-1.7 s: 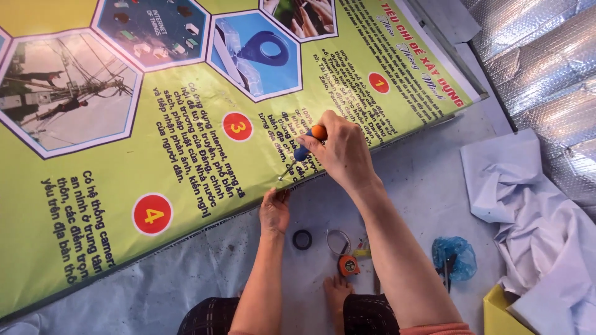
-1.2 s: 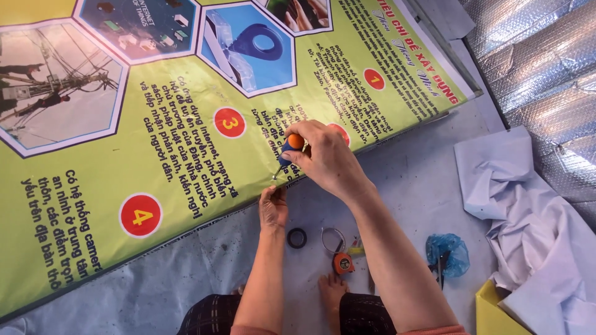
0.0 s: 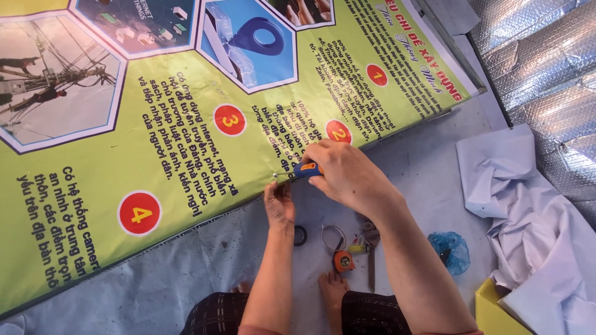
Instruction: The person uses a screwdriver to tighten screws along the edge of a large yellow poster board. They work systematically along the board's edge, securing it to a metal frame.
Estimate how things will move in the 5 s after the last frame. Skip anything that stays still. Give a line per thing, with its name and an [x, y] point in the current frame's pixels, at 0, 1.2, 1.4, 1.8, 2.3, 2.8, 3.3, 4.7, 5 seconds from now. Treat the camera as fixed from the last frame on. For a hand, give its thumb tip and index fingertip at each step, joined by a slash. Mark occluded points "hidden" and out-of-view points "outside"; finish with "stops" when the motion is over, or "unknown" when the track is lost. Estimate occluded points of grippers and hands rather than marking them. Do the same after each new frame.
blue and orange screwdriver: [302, 170] [300, 156] [295, 151] [295, 163] [292, 162] [288, 166] [294, 173] [306, 186] [309, 189]
left hand: [274, 183]/[274, 181] [280, 179]/[272, 179] [280, 180]/[269, 180] [277, 178]/[270, 178] [275, 182]/[275, 181] [281, 181]/[278, 177] stops
right hand: [312, 182]/[305, 162] [298, 155]/[297, 140] [289, 148]/[294, 139] [286, 163]/[296, 155] [286, 166]/[291, 156] [286, 171]/[288, 162] [291, 180]/[293, 166] [316, 200]/[318, 184] [327, 209]/[323, 189]

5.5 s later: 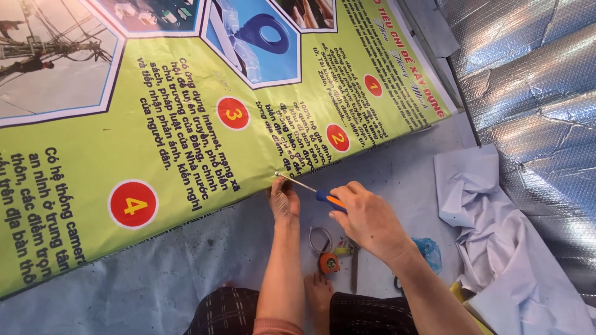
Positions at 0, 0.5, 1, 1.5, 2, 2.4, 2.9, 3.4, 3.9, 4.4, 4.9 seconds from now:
blue and orange screwdriver: [320, 195] [321, 163] [312, 147] [311, 151] [314, 162] [305, 160] [302, 163] [311, 169] [305, 161] [311, 165] [317, 179]
left hand: [280, 182]/[276, 180] [283, 177]/[274, 179] [278, 184]/[276, 172] [271, 187]/[271, 174] [273, 186]/[270, 179] [277, 181]/[270, 174] [275, 184]/[274, 174] [286, 176]/[277, 174] [282, 179]/[281, 170] [283, 178]/[275, 173] [288, 172]/[284, 167]
right hand: [335, 215]/[333, 196] [343, 173]/[334, 159] [323, 139]/[321, 128] [318, 151]/[315, 132] [314, 158]/[327, 140] [308, 166]/[314, 146] [297, 155]/[309, 145] [317, 162]/[330, 164] [313, 153]/[320, 150] [327, 169]/[323, 164] [329, 185]/[337, 187]

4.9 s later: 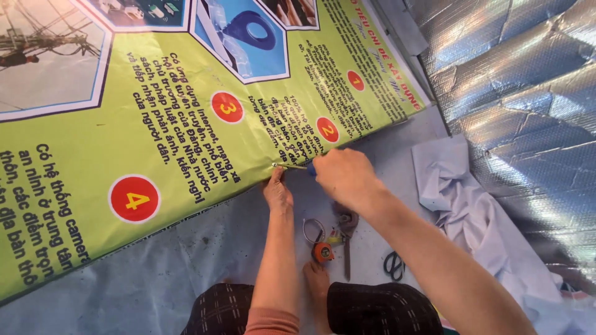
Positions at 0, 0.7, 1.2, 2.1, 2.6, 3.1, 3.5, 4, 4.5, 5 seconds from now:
blue and orange screwdriver: [310, 168] [297, 148] [309, 141] [303, 135] [304, 135] [304, 135] [303, 136] [308, 137] stops
right hand: [321, 174]/[329, 175] [308, 138]/[309, 141] [315, 141]/[323, 130] [309, 135]/[322, 128] [309, 134]/[324, 128] [309, 134]/[322, 129] [310, 134]/[315, 127] [313, 132]/[319, 126] stops

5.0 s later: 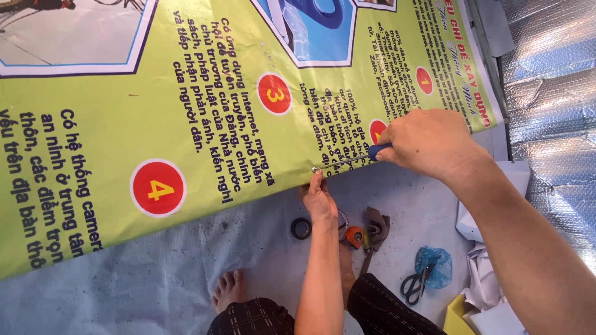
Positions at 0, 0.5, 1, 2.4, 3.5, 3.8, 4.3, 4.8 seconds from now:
blue and orange screwdriver: [372, 153] [372, 153] [367, 142] [355, 169] [361, 195] [358, 194] [364, 199] [372, 191]
right hand: [386, 151]/[383, 142] [387, 150]/[383, 142] [382, 140]/[382, 133] [376, 179]/[370, 170] [381, 210]/[400, 213] [383, 202]/[384, 206] [379, 219]/[388, 203] [384, 204]/[395, 189]

